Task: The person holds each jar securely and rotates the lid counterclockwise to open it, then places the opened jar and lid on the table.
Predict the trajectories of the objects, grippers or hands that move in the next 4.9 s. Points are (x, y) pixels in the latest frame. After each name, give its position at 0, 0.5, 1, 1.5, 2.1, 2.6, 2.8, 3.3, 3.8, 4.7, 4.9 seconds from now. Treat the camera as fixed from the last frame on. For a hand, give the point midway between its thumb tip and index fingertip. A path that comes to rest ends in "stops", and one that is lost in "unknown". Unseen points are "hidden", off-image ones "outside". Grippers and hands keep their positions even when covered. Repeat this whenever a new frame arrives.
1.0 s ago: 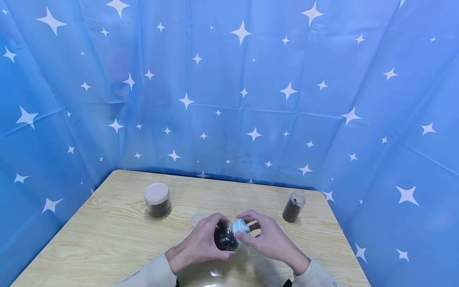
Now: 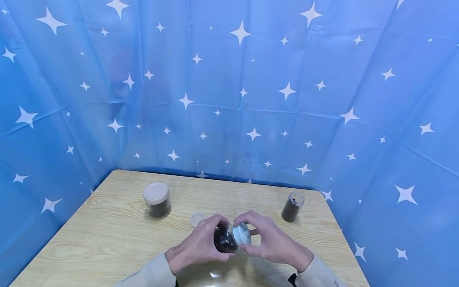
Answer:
right hand: (244, 237) (244, 237) (241, 234) (242, 226) (240, 225) (241, 229) (242, 233) (243, 236) (242, 235) (242, 224) (243, 224)

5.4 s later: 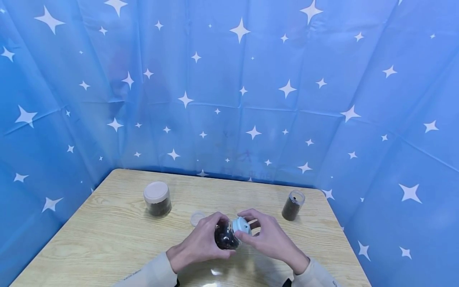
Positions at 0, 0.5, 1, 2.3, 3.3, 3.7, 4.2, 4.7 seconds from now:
light blue lid: (242, 227) (242, 228) (242, 231) (245, 231) (262, 225) (269, 228) (274, 231) (276, 233)
right hand: (242, 224) (241, 226) (243, 233) (248, 235) (264, 226) (270, 231) (275, 234) (276, 236)

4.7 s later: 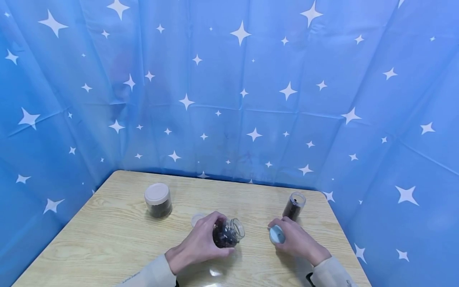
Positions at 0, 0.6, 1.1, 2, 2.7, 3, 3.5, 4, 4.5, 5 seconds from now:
small glass jar of dark contents: (227, 234) (227, 229) (227, 223) (230, 205) (227, 202) (227, 201) (226, 203) stops
left hand: (236, 237) (236, 232) (236, 223) (237, 208) (234, 205) (234, 204) (233, 204) (225, 204) (216, 201) (198, 193)
right hand: (276, 238) (279, 244) (276, 242) (274, 232) (272, 231) (270, 229) (267, 230) (265, 232) (260, 232) (255, 234)

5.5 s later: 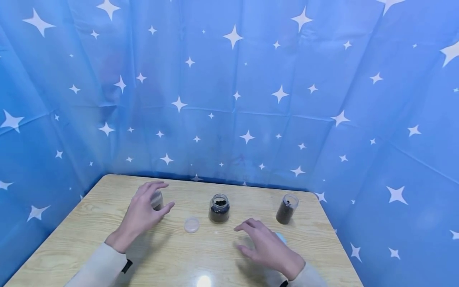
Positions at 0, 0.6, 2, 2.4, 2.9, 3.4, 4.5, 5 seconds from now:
wide clear jar of dark contents: (157, 205) (152, 211) (156, 211) (160, 211) (171, 214) (183, 221) (210, 227) (215, 232)
beige screw lid: (156, 198) (149, 197) (153, 198) (159, 197) (174, 203) (190, 209) (220, 219) (228, 225)
left hand: (175, 195) (158, 197) (161, 206) (168, 206) (183, 211) (196, 218) (223, 226) (229, 231)
right hand: (242, 239) (234, 237) (222, 243) (221, 242) (222, 237) (230, 231) (236, 217) (229, 220)

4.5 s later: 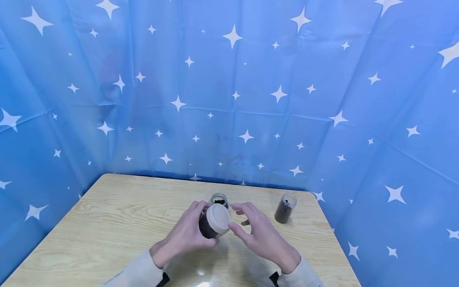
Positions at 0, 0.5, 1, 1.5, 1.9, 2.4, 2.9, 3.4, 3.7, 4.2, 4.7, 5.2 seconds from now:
wide clear jar of dark contents: (209, 226) (215, 230) (215, 234) (216, 237) (218, 239) (219, 242) (217, 241) (220, 241) (219, 242) (220, 240) stops
beige screw lid: (219, 218) (228, 224) (229, 226) (231, 228) (232, 230) (233, 233) (232, 233) (234, 232) (235, 237) (237, 236) stops
left hand: (222, 225) (228, 230) (229, 234) (232, 237) (233, 240) stops
right hand: (235, 216) (228, 219) (227, 222) (229, 225) (230, 228) (231, 230) (231, 230) (233, 230) (232, 236) (236, 236) (237, 235) (239, 228)

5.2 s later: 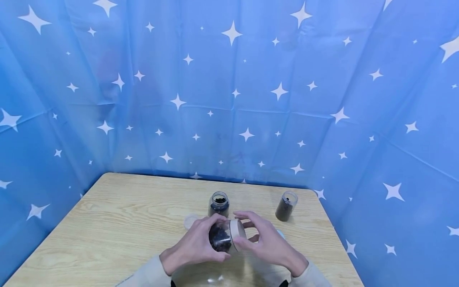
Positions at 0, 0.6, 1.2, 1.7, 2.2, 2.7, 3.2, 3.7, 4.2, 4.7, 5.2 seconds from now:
right hand: (239, 226) (238, 227) (236, 229) (237, 235) (239, 238) (238, 236) (238, 227) (237, 227) (237, 229) (237, 234) (239, 238)

